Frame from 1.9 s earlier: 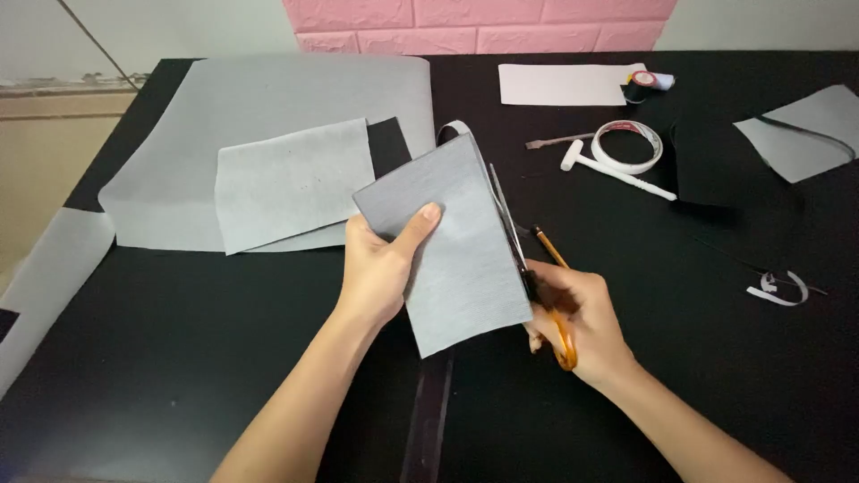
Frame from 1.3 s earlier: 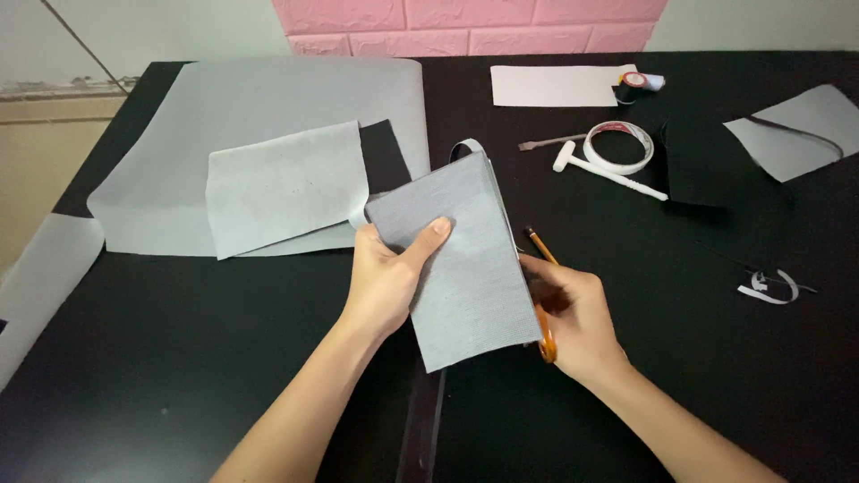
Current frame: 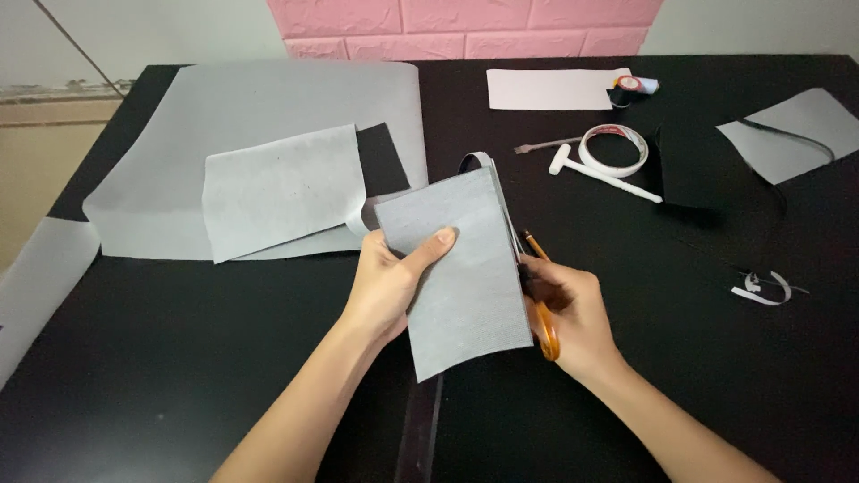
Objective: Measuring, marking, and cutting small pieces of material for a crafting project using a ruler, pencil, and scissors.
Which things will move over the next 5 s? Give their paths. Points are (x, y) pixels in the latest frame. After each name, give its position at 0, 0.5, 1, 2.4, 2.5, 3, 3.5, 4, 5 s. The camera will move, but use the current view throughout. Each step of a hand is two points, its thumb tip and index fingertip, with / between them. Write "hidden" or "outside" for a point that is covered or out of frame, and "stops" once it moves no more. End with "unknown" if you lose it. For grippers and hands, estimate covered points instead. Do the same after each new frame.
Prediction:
orange-handled scissors: (533, 295) (532, 294) (532, 295) (538, 297) (537, 297) (553, 253) (596, 222) (618, 224) (510, 313)
larger gray-backed black leather rectangle: (460, 272) (465, 275) (461, 275) (473, 285) (472, 285) (459, 318) (416, 344) (404, 357) (404, 357)
smaller gray-backed black leather piece: hidden hidden hidden hidden hidden hidden (508, 250) (527, 209) (385, 195)
left hand: (459, 222)/(454, 233) (466, 224)/(461, 234) (461, 225)/(458, 232) (475, 238)/(470, 241) (478, 240)/(470, 242) (482, 271)/(473, 261) (426, 315)/(444, 246) (514, 277)/(520, 269) (407, 207)/(383, 216)
right hand: (504, 295)/(497, 281) (489, 295)/(497, 291) (491, 293)/(497, 268) (501, 286)/(499, 258) (498, 284)/(498, 254) (518, 269)/(528, 278) (544, 241)/(564, 233) (561, 241)/(582, 232) (496, 336)/(484, 332)

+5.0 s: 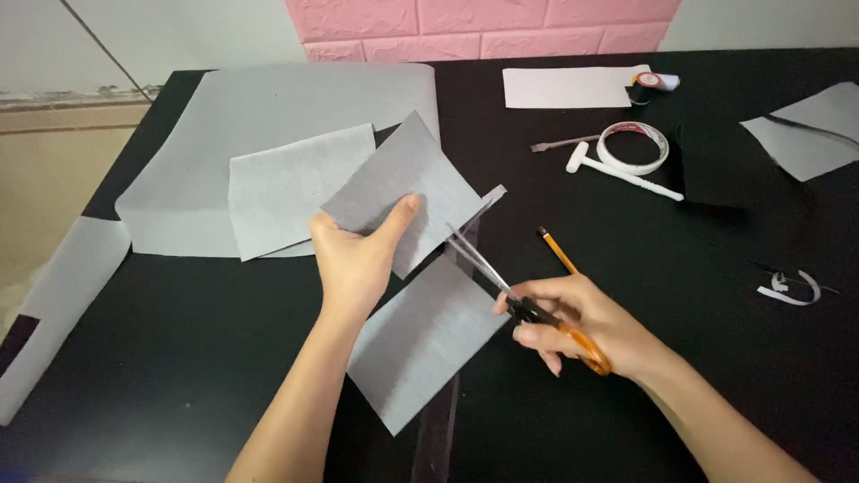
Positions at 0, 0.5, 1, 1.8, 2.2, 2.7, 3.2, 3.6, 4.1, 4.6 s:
orange-handled scissors: (526, 309) (539, 284) (543, 282) (542, 287) (536, 285) (559, 251) (598, 235) (664, 207) (572, 246) (563, 259)
larger gray-backed black leather rectangle: (424, 341) (424, 341) (424, 341) (424, 341) (424, 341) (424, 341) (424, 341) (435, 354) (466, 322) (469, 309)
smaller gray-backed black leather piece: (403, 192) (424, 209) (429, 211) (431, 211) (429, 210) (430, 212) (503, 267) (562, 211) (540, 273) (494, 223)
left hand: (424, 204)/(400, 213) (438, 214)/(412, 230) (445, 215)/(414, 233) (447, 216)/(408, 248) (447, 215)/(404, 251) (453, 213)/(401, 256) (514, 289)/(505, 228) (444, 332)/(419, 293) (469, 271)/(482, 266) (469, 255)/(473, 231)
right hand: (512, 332)/(500, 328) (527, 302)/(510, 301) (531, 301)/(516, 296) (522, 307)/(516, 303) (516, 309)/(511, 297) (531, 263)/(532, 259) (543, 270)/(564, 231) (607, 219)/(632, 189) (534, 283)/(542, 246) (529, 300)/(530, 265)

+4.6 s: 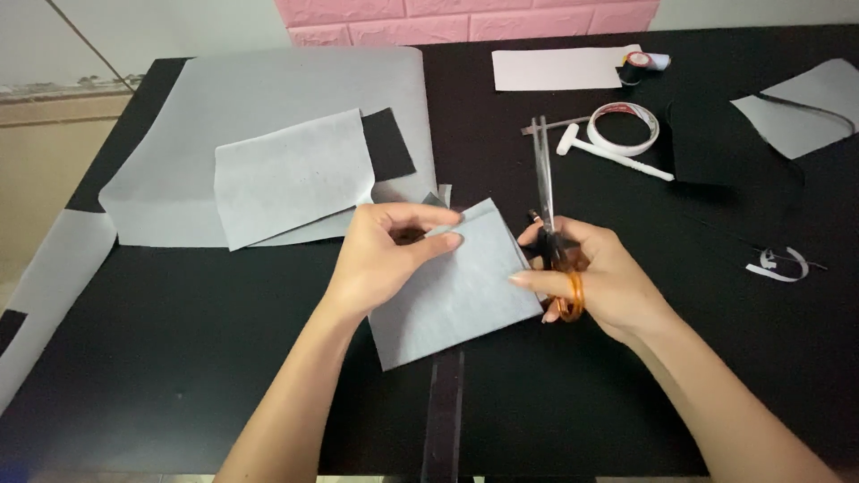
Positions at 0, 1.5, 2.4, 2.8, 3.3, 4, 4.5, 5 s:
orange-handled scissors: (553, 241) (550, 243) (554, 248) (540, 257) (591, 217) (618, 198) (537, 303) (544, 321)
larger gray-backed black leather rectangle: (454, 290) (450, 290) (442, 286) (450, 312) (483, 214) (471, 192) (462, 205) (549, 224)
left hand: (458, 240)/(462, 215) (453, 240)/(452, 219) (442, 230)/(439, 213) (459, 252)/(464, 230) (419, 197)/(456, 183) (454, 233)/(459, 245) (435, 238)/(429, 255) (480, 254)/(486, 203)
right hand: (519, 283)/(520, 249) (522, 283)/(520, 249) (527, 288)/(526, 246) (518, 305)/(510, 266) (536, 247)/(550, 216) (578, 208)/(582, 193) (535, 309)/(526, 281) (538, 236)/(547, 213)

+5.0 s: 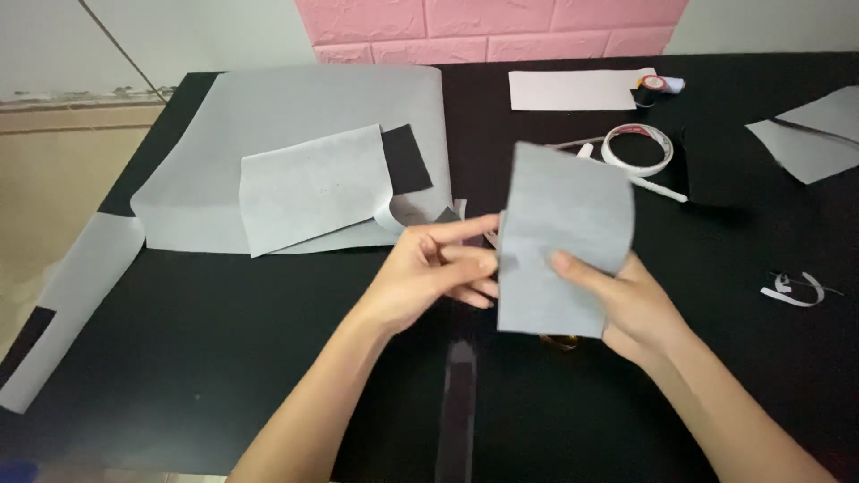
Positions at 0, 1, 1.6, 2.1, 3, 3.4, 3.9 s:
left hand: (494, 268)/(501, 219) (514, 274)/(508, 237) (513, 270)/(506, 235) (513, 272)/(508, 237) (519, 281)/(510, 239) stops
right hand: (552, 253)/(560, 230) (560, 240)/(568, 238) (561, 244)/(561, 227) (558, 248)/(564, 233) (559, 241)/(570, 241) (560, 244)/(572, 251) (557, 244)/(563, 240)

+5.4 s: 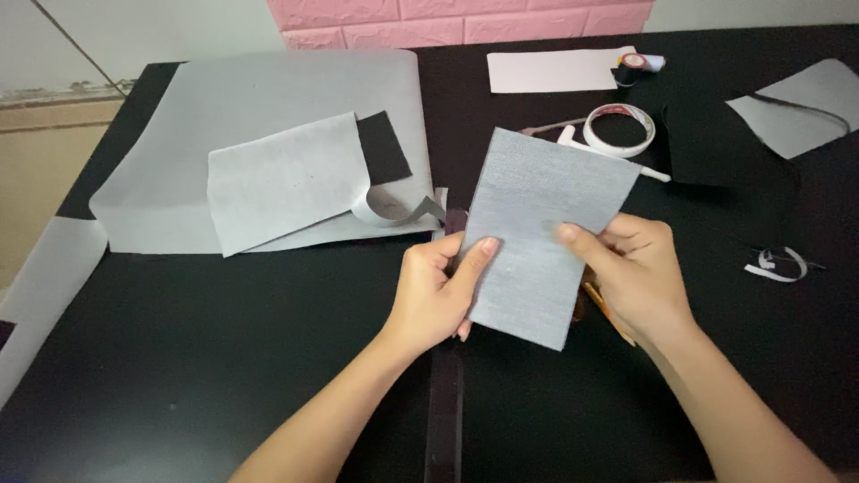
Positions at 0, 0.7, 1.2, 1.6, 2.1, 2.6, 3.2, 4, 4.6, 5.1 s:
larger gray-backed black leather rectangle: (540, 237) (514, 212) (513, 219) (518, 224) (517, 222) (511, 218) (512, 215) (497, 226) (476, 206) (472, 201)
left hand: (490, 244)/(485, 284) (472, 223)/(486, 256) (464, 239)/(466, 205) (465, 236)/(462, 196) (466, 233)/(460, 201) (458, 222)/(460, 199) (478, 255)/(485, 212) (484, 255)/(484, 220) (465, 231)/(466, 214) (466, 229)/(463, 227)
right hand: (555, 226)/(553, 214) (524, 278)/(518, 246) (536, 281)/(527, 251) (540, 282)/(527, 255) (539, 283)/(527, 255) (530, 278)/(521, 244) (533, 275)/(528, 226) (529, 284)/(517, 254) (526, 293)/(540, 188) (533, 259)/(545, 198)

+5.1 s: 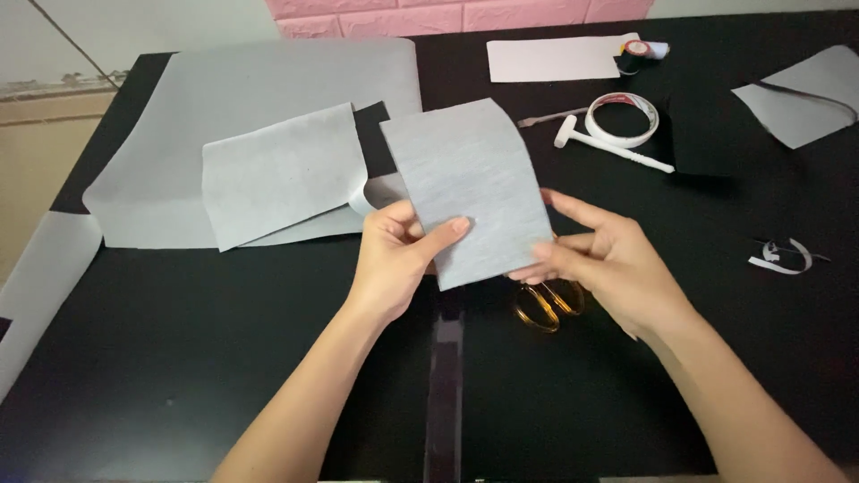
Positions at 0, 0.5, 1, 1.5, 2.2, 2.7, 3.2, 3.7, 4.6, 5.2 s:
larger gray-backed black leather rectangle: (470, 193) (476, 200) (471, 206) (468, 203) (465, 207) (475, 213) (522, 240) (514, 361) (533, 387) (506, 368)
smaller gray-backed black leather piece: hidden hidden hidden hidden hidden hidden hidden (539, 255) (541, 278) (526, 277)
left hand: (463, 223)/(461, 220) (472, 229)/(469, 210) (446, 219)/(445, 211) (457, 210)/(452, 197) (466, 210)/(460, 210) (444, 204)/(395, 151) (514, 322)/(523, 216) (504, 236)/(504, 276) (480, 245)/(492, 225) (502, 206)/(517, 252)
right hand: (532, 253)/(544, 190) (529, 261)/(520, 242) (528, 264)/(519, 241) (529, 262)/(519, 241) (526, 265)/(517, 240) (538, 261)/(526, 226) (575, 233)/(549, 195) (546, 255)/(547, 223) (558, 264)/(544, 221) (528, 261)/(519, 231)

